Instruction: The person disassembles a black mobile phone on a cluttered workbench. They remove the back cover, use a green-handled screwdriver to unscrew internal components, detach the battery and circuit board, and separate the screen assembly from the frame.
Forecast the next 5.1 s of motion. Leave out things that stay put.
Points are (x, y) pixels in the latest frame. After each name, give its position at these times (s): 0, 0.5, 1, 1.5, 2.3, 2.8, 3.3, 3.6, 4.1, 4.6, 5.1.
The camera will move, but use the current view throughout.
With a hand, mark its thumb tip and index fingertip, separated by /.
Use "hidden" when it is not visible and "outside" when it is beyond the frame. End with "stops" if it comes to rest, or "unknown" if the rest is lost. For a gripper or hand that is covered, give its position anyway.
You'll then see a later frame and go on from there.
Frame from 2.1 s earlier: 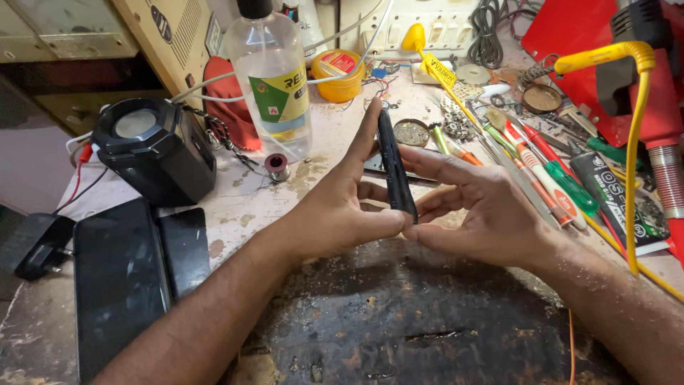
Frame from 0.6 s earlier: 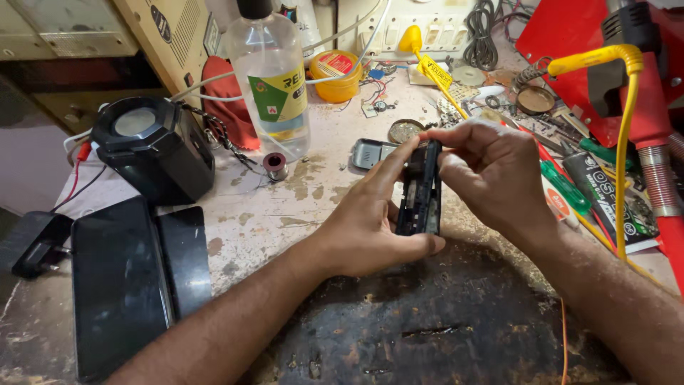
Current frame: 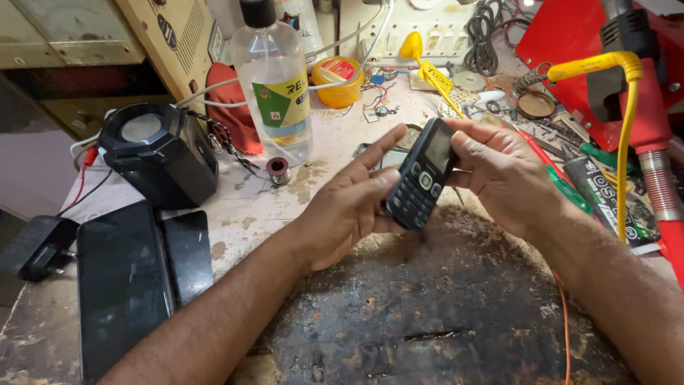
black phone body with screen and circuit board: (424, 178) (420, 170) (420, 178) (423, 182) (432, 193) (417, 176) (430, 181) (433, 177) (469, 161) (444, 177) (443, 176)
black phone front cover with keypad: (420, 174) (407, 168) (409, 173) (413, 179) (414, 190) (392, 174) (393, 165) (386, 170) (368, 153) (377, 161) (386, 177)
left hand: (396, 172)/(403, 127) (425, 213)/(409, 164) (420, 221)/(395, 155) (425, 221)/(419, 172) (433, 219)/(418, 170) (408, 199)/(395, 150) (405, 190)/(390, 139) (391, 174)/(405, 155) (348, 140)/(372, 146) (376, 165)/(348, 119) (367, 172)/(335, 127)
right hand: (460, 135)/(435, 126) (442, 160)/(430, 119) (433, 198)/(418, 115) (436, 166)/(429, 128) (453, 143)/(441, 137) (418, 183)/(409, 117) (428, 178)/(419, 120) (444, 163)/(421, 121) (440, 165)/(450, 116) (420, 194)/(437, 120) (410, 200)/(431, 117)

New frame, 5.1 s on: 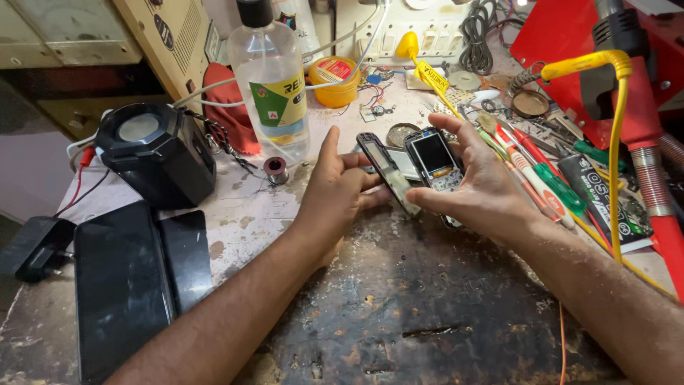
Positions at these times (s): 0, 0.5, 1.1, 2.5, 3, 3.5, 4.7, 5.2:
black phone body with screen and circuit board: (441, 174) (448, 160) (451, 160) (434, 169) (398, 169) (392, 179) (416, 201) (420, 208)
black phone front cover with keypad: (387, 174) (380, 160) (389, 153) (430, 160) stops
left hand: (367, 171)/(334, 127) (370, 159)/(344, 126) (380, 158)/(350, 128) (398, 180)/(396, 178) (379, 161)/(386, 148) (402, 187)/(392, 154) (397, 204)/(428, 182) (402, 210)/(430, 179)
right hand: (410, 198)/(429, 116) (426, 188)/(442, 127) (430, 189)/(435, 128) (414, 200)/(425, 131) (431, 183)/(415, 136) (427, 182)/(411, 149) (439, 183)/(417, 139) (431, 194)/(414, 152)

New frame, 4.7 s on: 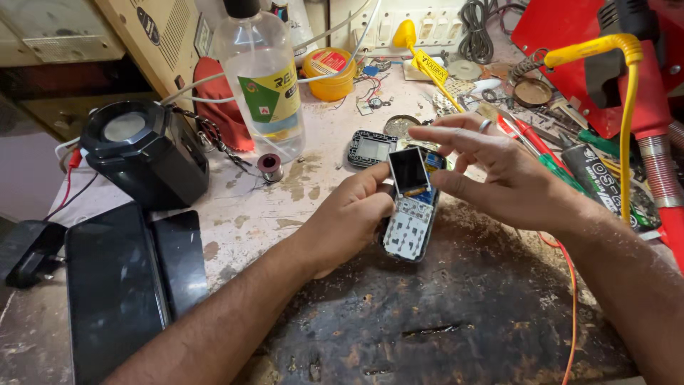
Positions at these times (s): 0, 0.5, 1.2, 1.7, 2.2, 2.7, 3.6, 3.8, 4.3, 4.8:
black phone body with screen and circuit board: (413, 200) (417, 208) (394, 166) (395, 177) (394, 177) (396, 180) (410, 205) (398, 212) (389, 181) (392, 196)
metal tweezers: hidden hidden hidden hidden hidden hidden hidden hidden (511, 202) (502, 176)
left hand: (393, 204)/(425, 180) (398, 210)/(427, 177) (382, 187)/(389, 140) (388, 175)/(391, 148) (378, 181)/(395, 151) (382, 180)/(397, 160) (406, 189)/(420, 178) (399, 193)/(401, 161) (399, 206)/(377, 171) (402, 224)/(384, 187)
right hand: (435, 182)/(412, 136) (427, 193)/(409, 150) (430, 208)/(427, 199) (424, 230)/(420, 219) (426, 234)/(422, 223) (428, 232)/(426, 222) (449, 155)/(445, 138) (434, 171)/(420, 152) (473, 127)/(461, 119) (474, 188)/(480, 182)

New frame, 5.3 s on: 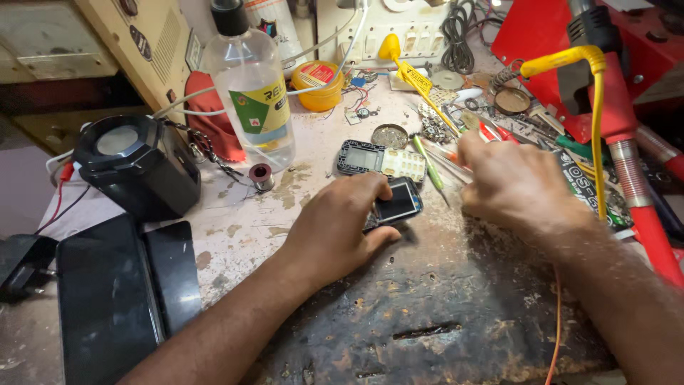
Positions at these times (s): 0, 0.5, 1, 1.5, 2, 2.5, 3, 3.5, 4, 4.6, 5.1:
black phone body with screen and circuit board: (387, 205) (383, 206) (386, 192) (389, 194) (388, 200) (389, 209) (377, 191) (382, 199) (384, 203) (395, 210) (388, 204)
metal tweezers: (474, 156) (466, 132) (487, 123) (476, 154) (470, 137) (441, 168) (478, 122) (466, 148) (456, 164) (463, 129) (463, 130)
left hand: (397, 237)/(383, 199) (396, 235)/(394, 176) (389, 222)/(391, 188) (388, 223)/(395, 188) (391, 226)/(395, 194) (392, 234)/(398, 200) (388, 217)/(383, 176) (396, 224)/(379, 181) (396, 225)/(383, 183) (395, 231)/(396, 191) (404, 229)/(387, 179)
right hand: (478, 184)/(469, 161) (497, 158)/(477, 121) (442, 148)/(439, 146) (427, 162)/(435, 158) (430, 163)/(433, 158) (420, 176)/(419, 171) (443, 143)/(440, 141) (424, 161)/(426, 153) (411, 167)/(417, 162) (428, 158)/(429, 156) (435, 143)/(428, 150)

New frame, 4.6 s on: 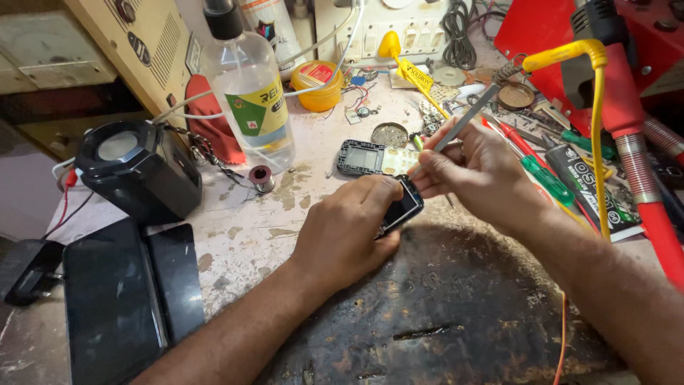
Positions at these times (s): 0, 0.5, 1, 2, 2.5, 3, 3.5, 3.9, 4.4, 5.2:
black phone body with screen and circuit board: (393, 210) (386, 203) (369, 201) (362, 197) (364, 203) (364, 202) (362, 210) (357, 208) (348, 202) (352, 204)
metal tweezers: (460, 126) (461, 127) (459, 145) (457, 190) (466, 179) (453, 187) (440, 201) (439, 210) (426, 245) (425, 255)
left hand: (394, 231)/(394, 191) (402, 228)/(385, 178) (395, 217)/(374, 171) (380, 214)/(371, 186) (384, 234)/(369, 166) (384, 230)/(365, 165) (357, 185)/(368, 166) (351, 179)/(368, 170) (341, 168)/(366, 168) (347, 170)/(366, 178)
right hand: (426, 157)/(427, 154) (433, 141)/(427, 148) (423, 180)/(418, 181) (410, 202)/(413, 196) (418, 191)/(425, 186) (408, 211)/(411, 205) (397, 221)/(400, 216) (398, 221)/(400, 212) (382, 222)/(388, 219) (372, 251)/(378, 246)

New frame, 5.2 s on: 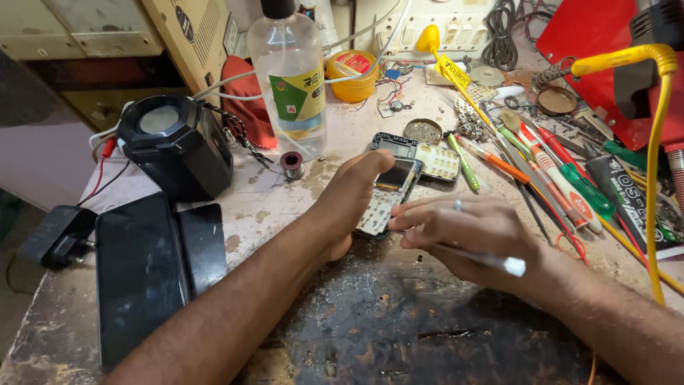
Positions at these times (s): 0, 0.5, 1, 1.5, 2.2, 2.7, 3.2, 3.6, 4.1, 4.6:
black phone body with screen and circuit board: (387, 196) (389, 177) (379, 166) (416, 155) (413, 203) (399, 193) (392, 181) (401, 179) (401, 179) (406, 191)
metal tweezers: (466, 253) (503, 228) (494, 156) (542, 109) (512, 130) (498, 171) (483, 227) (494, 202) (510, 104) (475, 152)
left hand: (386, 160)/(403, 170) (375, 146)/(384, 129) (361, 142)/(350, 103) (416, 178)/(388, 107) (405, 230)/(407, 189) (405, 215)/(393, 189) (401, 204)/(386, 184) (409, 186)/(397, 184) (416, 191)/(394, 168) (417, 214)/(398, 158)
right hand: (409, 245)/(417, 240) (428, 218)/(442, 209) (459, 175)/(454, 177) (500, 131)/(500, 124) (463, 160)/(467, 159) (453, 192)/(461, 187) (445, 198)/(440, 191) (446, 183)/(447, 177) (489, 137)/(492, 107) (488, 187)/(491, 169)

